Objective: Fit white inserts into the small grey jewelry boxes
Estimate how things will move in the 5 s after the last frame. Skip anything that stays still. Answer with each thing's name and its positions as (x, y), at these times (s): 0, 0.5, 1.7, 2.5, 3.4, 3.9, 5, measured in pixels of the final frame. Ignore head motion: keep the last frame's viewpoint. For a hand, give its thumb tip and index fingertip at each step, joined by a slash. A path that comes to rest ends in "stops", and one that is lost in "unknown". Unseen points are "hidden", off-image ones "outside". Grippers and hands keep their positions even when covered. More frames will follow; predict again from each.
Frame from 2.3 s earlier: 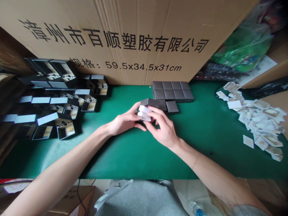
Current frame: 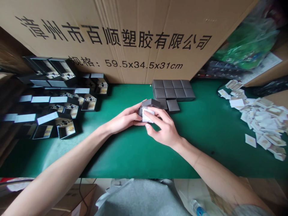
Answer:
white padded insert: (148, 115) (149, 116) (144, 116) (141, 118) (141, 118) (139, 118) (140, 115)
left hand: (143, 118)/(150, 100) (144, 125)/(150, 101) unknown
right hand: (148, 124)/(142, 113) (151, 121)/(145, 115) (147, 125)/(142, 118) (150, 124)/(142, 117) (148, 126)/(143, 124) stops

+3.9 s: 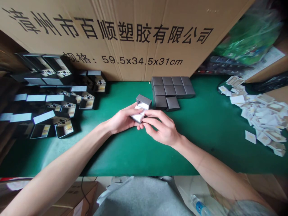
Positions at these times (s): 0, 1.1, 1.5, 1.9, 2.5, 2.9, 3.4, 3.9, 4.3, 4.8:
white padded insert: (138, 116) (139, 113) (137, 111) (137, 110) (141, 114) (142, 113) (141, 112) (141, 113) stops
left hand: (143, 110)/(145, 111) (146, 111)/(145, 110) (147, 116)/(145, 109) (148, 115)/(146, 103) (150, 119)/(146, 98) (149, 117)/(146, 99) (148, 113)/(146, 99) (149, 115)/(147, 99) (149, 116)/(148, 101) (151, 120)/(148, 98)
right hand: (146, 125)/(141, 122) (147, 122)/(142, 121) (147, 124)/(142, 121) (149, 120)/(144, 117) (151, 116)/(144, 109) (151, 117)/(144, 110) (151, 119)/(145, 110) (150, 119)/(145, 112) (148, 123)/(144, 115) (147, 122)/(144, 112)

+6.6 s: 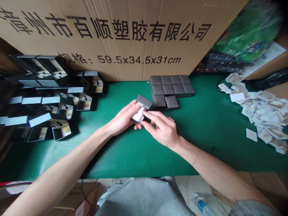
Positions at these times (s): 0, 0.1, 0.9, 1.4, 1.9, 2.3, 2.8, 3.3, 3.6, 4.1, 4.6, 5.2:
small grey hinged jewelry box: (142, 108) (141, 108) (143, 108) (143, 108) (142, 106) (145, 109) (145, 109) (146, 111) (146, 112) (145, 113) stops
white padded insert: (138, 116) (138, 116) (139, 116) (141, 115) (140, 114) (142, 115) (143, 116) (143, 118) (144, 119) (141, 119) (142, 121) (140, 122)
left hand: (141, 104)/(144, 110) (141, 104)/(144, 109) (144, 107)/(144, 110) (149, 125)/(145, 98) (146, 122)/(143, 98) (142, 125)/(144, 99) (142, 125)/(144, 100) (141, 127)/(146, 102) (141, 128)/(147, 103) (137, 129)/(147, 103) (146, 115)/(149, 106) (141, 112)/(148, 106)
right hand: (145, 122)/(143, 114) (144, 123)/(143, 115) (146, 121)/(144, 113) (149, 117)/(144, 108) (149, 120)/(145, 108) (145, 123)/(144, 110) (145, 123)/(145, 112) (144, 125)/(142, 113) (144, 127)/(143, 117) (143, 126)/(142, 122) (142, 127)/(141, 120) (139, 130)/(141, 120)

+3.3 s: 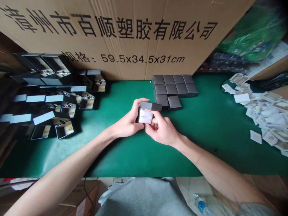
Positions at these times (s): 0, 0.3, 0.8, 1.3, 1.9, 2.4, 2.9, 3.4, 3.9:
small grey hinged jewelry box: (148, 110) (149, 112) (147, 112) (147, 112) (147, 113) (146, 113) (144, 111) (145, 111) (142, 110)
white padded insert: (145, 118) (146, 118) (144, 119) (144, 120) (142, 121) (142, 121) (141, 119) stops
left hand: (144, 126)/(148, 101) (143, 128)/(150, 103) (139, 128)/(150, 103) (149, 115)/(151, 105) (144, 111)/(150, 106) (142, 113)/(149, 106) (143, 108)/(147, 105) (145, 110)/(148, 107) (143, 108)/(146, 106)
right hand: (147, 125)/(144, 112) (146, 126)/(145, 116) (145, 126)/(144, 122) (144, 127)/(143, 120) (142, 129)/(143, 120) (141, 130)/(142, 119) (142, 127)/(144, 114) (141, 128)/(143, 115) (146, 121)/(146, 119)

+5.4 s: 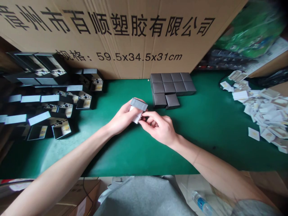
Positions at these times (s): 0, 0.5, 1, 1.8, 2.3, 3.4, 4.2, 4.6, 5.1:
small grey hinged jewelry box: (138, 109) (133, 112) (135, 111) (136, 114) (137, 112) (142, 105) (142, 107) stops
white padded insert: (136, 116) (133, 121) (134, 119) (135, 123) (136, 120) (141, 112) stops
left hand: (144, 108)/(144, 106) (140, 107)/(142, 107) (141, 111)/(142, 104) (144, 115)/(149, 107) (145, 111)/(148, 106) (147, 121)/(141, 91) (148, 120)/(143, 94) (146, 109)/(144, 98) (147, 112)/(143, 97)
right hand: (142, 122)/(142, 118) (139, 124)/(140, 119) (137, 126)/(141, 122) (138, 128)/(141, 125) (140, 125)/(143, 122) (147, 112)/(145, 109) (146, 112)/(146, 107) (146, 113)/(147, 108) (148, 114)/(143, 112)

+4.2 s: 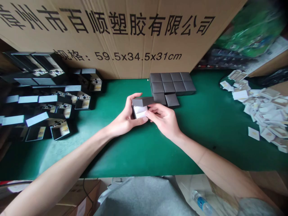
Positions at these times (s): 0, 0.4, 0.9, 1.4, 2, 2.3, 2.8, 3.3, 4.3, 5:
small grey hinged jewelry box: (141, 107) (142, 109) (142, 108) (141, 108) (140, 107) (140, 107) (131, 101) (131, 102) (149, 120) (152, 117)
left hand: (148, 120)/(142, 95) (146, 109)/(144, 98) (146, 112)/(142, 97) (141, 105)/(142, 99) (139, 102)/(142, 103) (139, 103)/(143, 105) (131, 96)/(134, 96) (136, 104)/(136, 97) (152, 122)/(153, 109) (148, 118)/(149, 111)
right hand: (145, 112)/(146, 107) (145, 113)/(146, 108) (148, 114)/(142, 113) (143, 117)/(143, 110) (139, 122)/(140, 108) (139, 123)/(140, 109) (146, 125)/(147, 112) (147, 119)/(147, 107) (147, 117)/(148, 111) (153, 113)/(154, 100)

